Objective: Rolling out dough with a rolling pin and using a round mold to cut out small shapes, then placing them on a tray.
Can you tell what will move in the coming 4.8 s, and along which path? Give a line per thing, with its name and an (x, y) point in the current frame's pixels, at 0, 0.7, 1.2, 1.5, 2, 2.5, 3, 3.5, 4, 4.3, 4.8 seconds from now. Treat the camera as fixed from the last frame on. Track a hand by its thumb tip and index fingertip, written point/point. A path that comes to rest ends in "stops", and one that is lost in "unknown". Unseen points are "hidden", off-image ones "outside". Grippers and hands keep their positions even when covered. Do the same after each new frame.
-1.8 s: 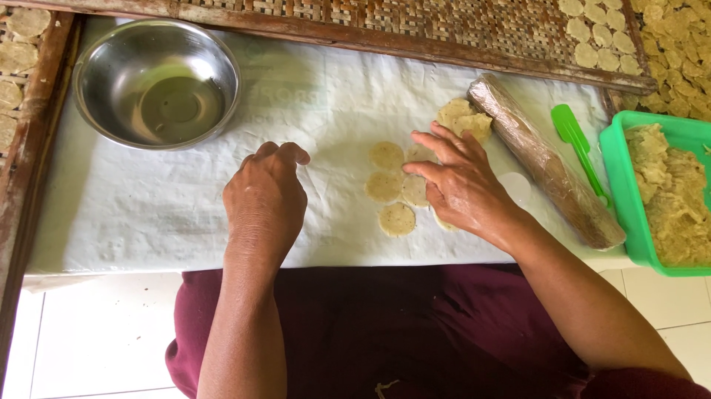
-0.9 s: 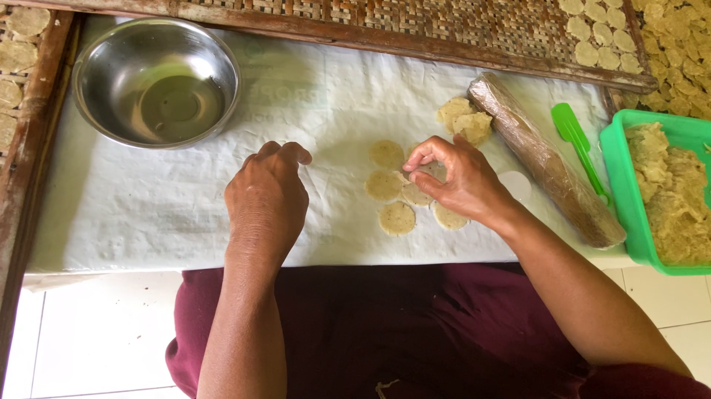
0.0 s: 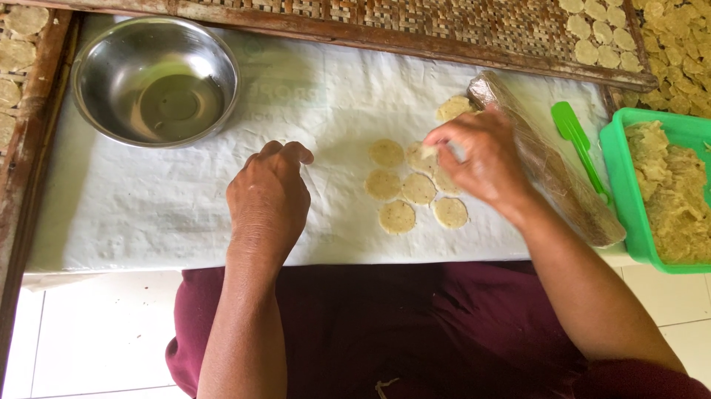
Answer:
right hand: (436, 150)/(431, 148) (491, 128)/(476, 106) (436, 203)/(405, 203) (444, 202)/(415, 207) (504, 138)/(475, 120) (504, 169)/(478, 166) (484, 170)/(455, 168) (488, 172)/(457, 172) (458, 175)/(463, 174) (469, 171)/(463, 177) (469, 173)/(468, 170)

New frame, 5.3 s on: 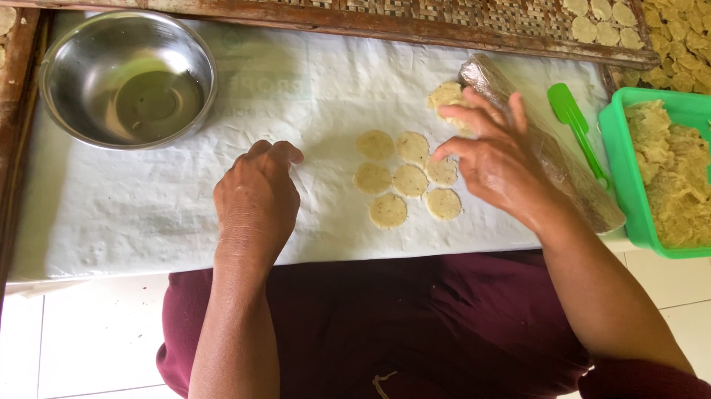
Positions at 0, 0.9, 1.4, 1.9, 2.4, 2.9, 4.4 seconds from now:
right hand: (465, 163)/(440, 169) (454, 167)/(455, 167) (463, 160)/(456, 167) (472, 151)/(460, 165) (476, 152)/(456, 169) (460, 164)/(461, 164) (475, 155)/(454, 168)

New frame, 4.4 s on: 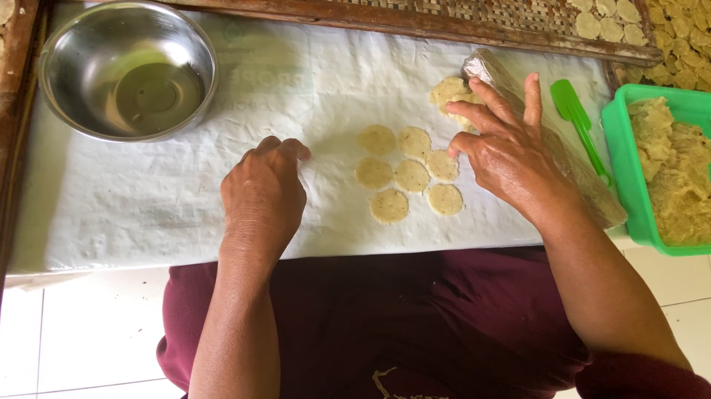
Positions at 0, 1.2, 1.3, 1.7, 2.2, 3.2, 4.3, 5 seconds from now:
right hand: (479, 152)/(457, 165) (485, 146)/(451, 161) (485, 145)/(449, 156) (482, 139)/(448, 147) (462, 160)/(438, 168) (436, 186)/(444, 175) (435, 179)/(433, 160) (433, 177)/(431, 160)

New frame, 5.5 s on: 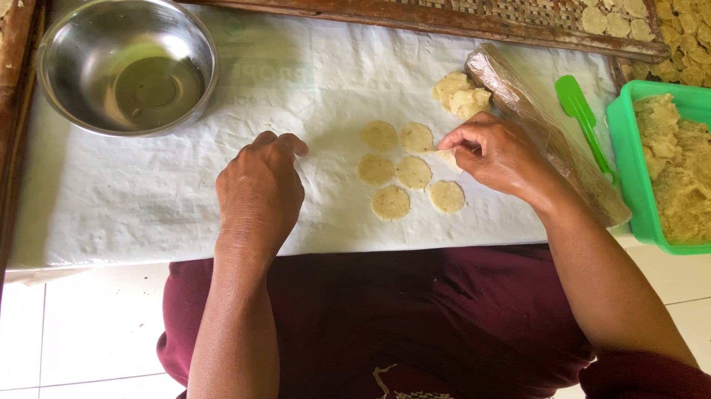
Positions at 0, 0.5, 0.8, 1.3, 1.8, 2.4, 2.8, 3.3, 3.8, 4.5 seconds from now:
thin round dough disc: (448, 158) (450, 164) (448, 153) (468, 151) (431, 187) (428, 188) (431, 195) (420, 190) (412, 177) (427, 160)
left hand: (278, 164)/(297, 152) (278, 165)/(298, 152) (280, 161)/(299, 153) (279, 164)/(299, 153) (399, 189)/(411, 138) (405, 201)/(420, 177) (402, 208)/(426, 179) (396, 203)/(414, 175) (394, 193)/(412, 164) (387, 194)/(398, 142)
right hand: (456, 152)/(445, 147) (437, 171)/(442, 158) (444, 156)/(447, 147) (471, 147)/(463, 137) (454, 189)/(430, 170) (451, 183)/(437, 159) (459, 185)/(424, 155) (447, 179)/(442, 167) (446, 156)/(419, 135) (452, 163)/(434, 135)

